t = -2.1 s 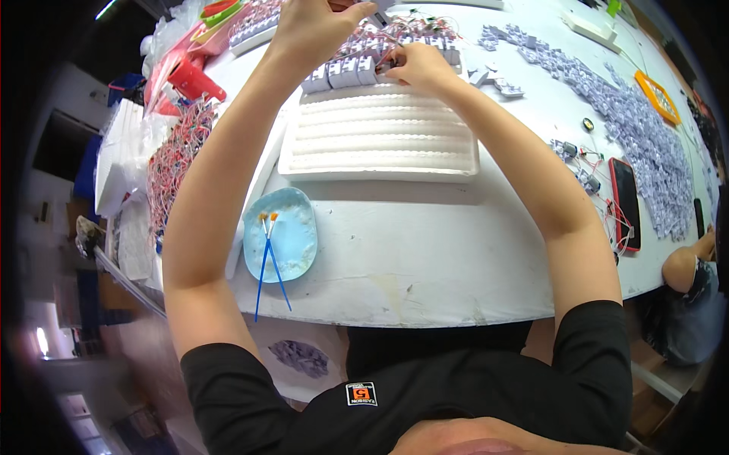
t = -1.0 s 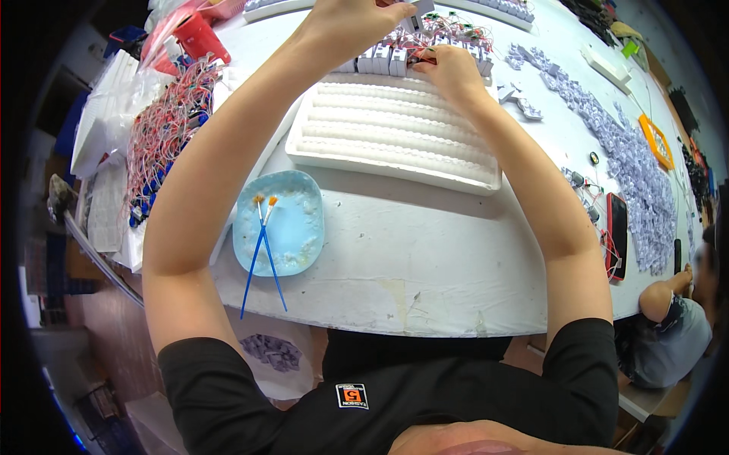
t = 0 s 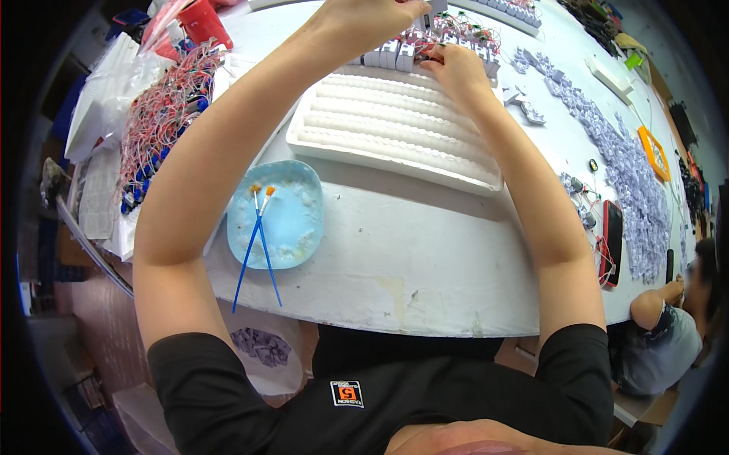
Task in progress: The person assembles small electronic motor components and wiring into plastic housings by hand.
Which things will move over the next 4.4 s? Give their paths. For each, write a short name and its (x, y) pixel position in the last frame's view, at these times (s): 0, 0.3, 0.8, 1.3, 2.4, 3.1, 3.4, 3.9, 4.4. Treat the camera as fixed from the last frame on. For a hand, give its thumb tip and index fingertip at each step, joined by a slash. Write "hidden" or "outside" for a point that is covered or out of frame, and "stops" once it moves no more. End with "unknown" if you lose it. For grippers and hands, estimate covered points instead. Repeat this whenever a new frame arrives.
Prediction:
assembled grey gearbox with wires: (433, 9) (437, 13) hidden hidden outside (415, 45) (411, 48) (411, 55) (411, 65)
right hand: (423, 63)/(429, 56) (421, 62)/(424, 57) (418, 63)/(425, 62) (418, 50)/(423, 50) (427, 50)/(425, 45) (414, 41)/(404, 15) (416, 35)/(408, 17) (424, 37)/(412, 19) (431, 42)/(421, 30)

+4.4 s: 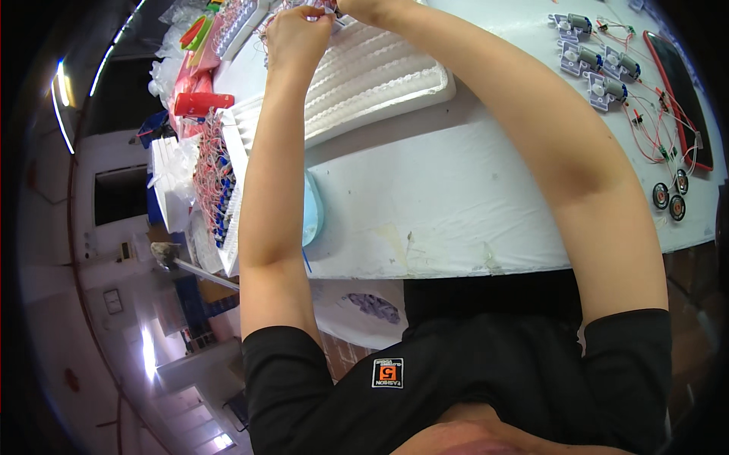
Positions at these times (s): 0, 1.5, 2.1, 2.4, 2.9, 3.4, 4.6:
assembled grey gearbox with wires: (336, 24) (311, 34) stops
motor in grey housing with wires and speaker: (606, 91) (606, 91) (606, 91) (602, 90) (508, 175) (436, 219) (435, 221)
left hand: (328, 14)/(321, 14) (339, 258)/(331, 236) (447, 245)/(451, 226) (441, 245)/(447, 226) (443, 244)/(446, 227) (443, 234)/(409, 191) (450, 226)/(424, 180)
right hand: outside outside (640, 86)/(628, 64) (615, 95)/(612, 65) (540, 171)/(532, 154) (487, 205)/(475, 177) (560, 155)/(566, 147)

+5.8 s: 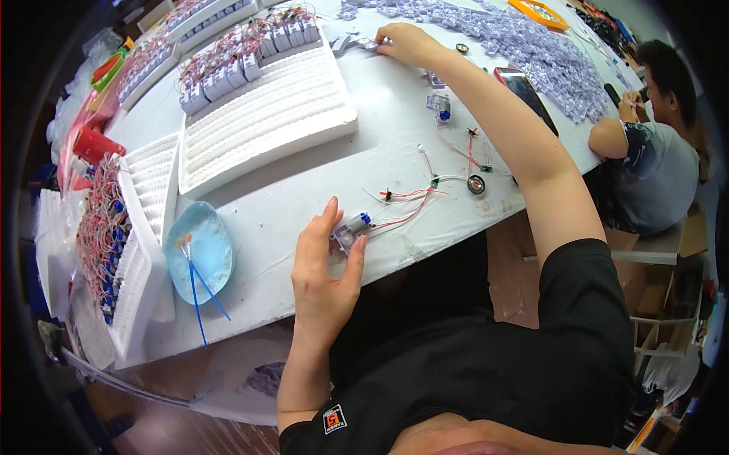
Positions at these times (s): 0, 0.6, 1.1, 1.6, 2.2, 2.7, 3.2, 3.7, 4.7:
motor in grey housing with wires and speaker: (350, 231) (356, 235) (356, 235) (356, 235) (356, 235) (356, 235) (356, 233) (366, 233) (359, 234)
grey plastic housing cover: (369, 44) (369, 149) (372, 208) (312, 242) (304, 246) (314, 242) (343, 230) (345, 236) (347, 237)
left hand: (355, 242)/(332, 201) (346, 209)/(337, 158) (337, 239)/(352, 199) (322, 270)/(309, 238) (321, 278)/(312, 248) (322, 269)/(321, 242) (330, 270)/(333, 239) (330, 268)/(342, 252) (344, 267)/(351, 251)
right hand: (380, 51)/(376, 43) (387, 121)/(366, 144) (376, 170)/(368, 198) (393, 150)/(374, 161) (407, 185)/(392, 187) (395, 195)/(383, 192) (378, 201)/(369, 194) (377, 215)/(371, 204) (384, 236)/(373, 227)

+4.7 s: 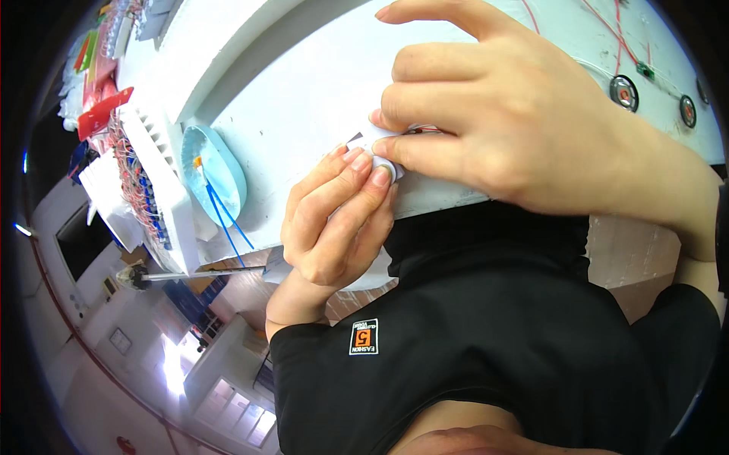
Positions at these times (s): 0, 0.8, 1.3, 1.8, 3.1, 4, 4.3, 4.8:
motor in grey housing with wires and speaker: (385, 157) (384, 152) (386, 149) (368, 101) (288, 53) hidden hidden hidden
grey plastic housing cover: (374, 148) (375, 143) (377, 142) (354, 98) (273, 46) hidden hidden hidden
left hand: (382, 180)/(383, 168) (378, 174)/(382, 158) (386, 171)/(383, 157) (368, 134)/(334, 101) (282, 109)/(244, 72) unknown
right hand: (434, 157)/(415, 139) (439, 129)/(409, 130) (432, 124)/(400, 124) (392, 97)/(369, 75) (314, 81)/(312, 46) (307, 4)/outside outside unknown

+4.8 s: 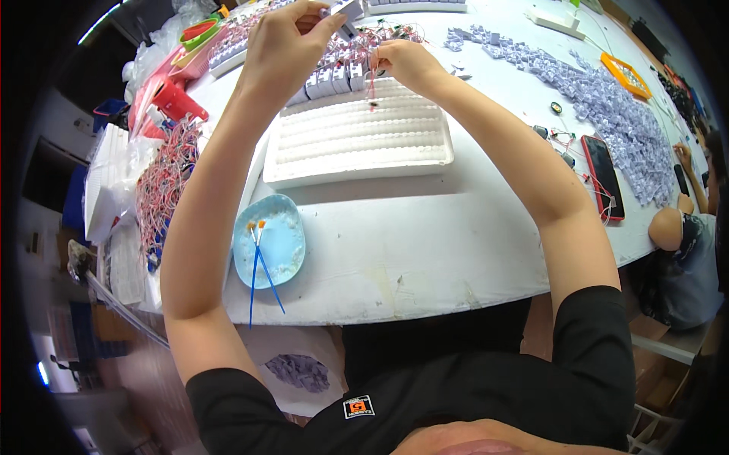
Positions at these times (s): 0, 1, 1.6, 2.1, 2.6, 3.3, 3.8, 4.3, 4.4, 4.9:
motor in grey housing with wires and speaker: (345, 18) (348, 35) (351, 34) (353, 41) (352, 44) (342, 56) (347, 53) (349, 43) (343, 45) (339, 29)
grey plastic housing cover: (347, 10) (348, 27) (346, 30) (349, 36) (348, 39) (338, 51) (345, 47) (352, 36) (346, 37) (343, 23)
left hand: (333, 22)/(328, 21) (333, 42)/(328, 29) (335, 39)/(329, 34) (339, 44)/(333, 40) (337, 50)/(330, 48) (330, 62)/(323, 51) (335, 60)/(329, 48) (337, 52)/(332, 42) (333, 52)/(328, 40) (338, 36)/(323, 31)

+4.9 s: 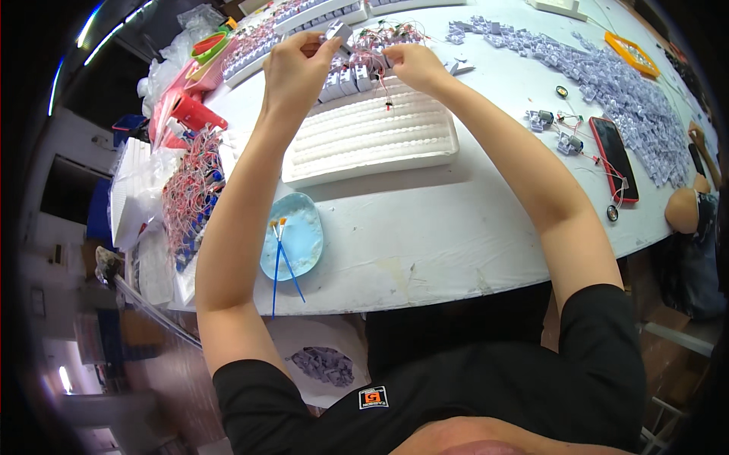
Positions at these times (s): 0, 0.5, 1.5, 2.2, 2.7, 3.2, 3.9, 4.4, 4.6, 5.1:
motor in grey housing with wires and speaker: (338, 36) (345, 33) (319, 21) (331, 35) (325, 23) (368, 54) (365, 79) (370, 77) (378, 70) (371, 80)
grey plastic housing cover: (339, 31) (348, 26) (325, 15) (338, 29) (330, 18) (370, 51) (367, 77) (371, 75) (379, 67) (372, 78)
left hand: (335, 44)/(322, 40) (347, 34)/(332, 31) (325, 18)/(311, 22) (344, 37)/(330, 39) (332, 23)/(316, 23) (377, 62)/(361, 50) (382, 68)/(366, 63) (377, 71)/(366, 67) (381, 73)/(370, 70) (373, 71)/(361, 67)
right hand: (386, 71)/(381, 59) (365, 48)/(361, 48) (359, 23)/(365, 34) (350, 34)/(363, 38) (338, 50)/(348, 50) (358, 31)/(355, 50) (353, 57)/(355, 54) (363, 55)/(366, 50) (372, 43)/(373, 41) (378, 24)/(377, 19)

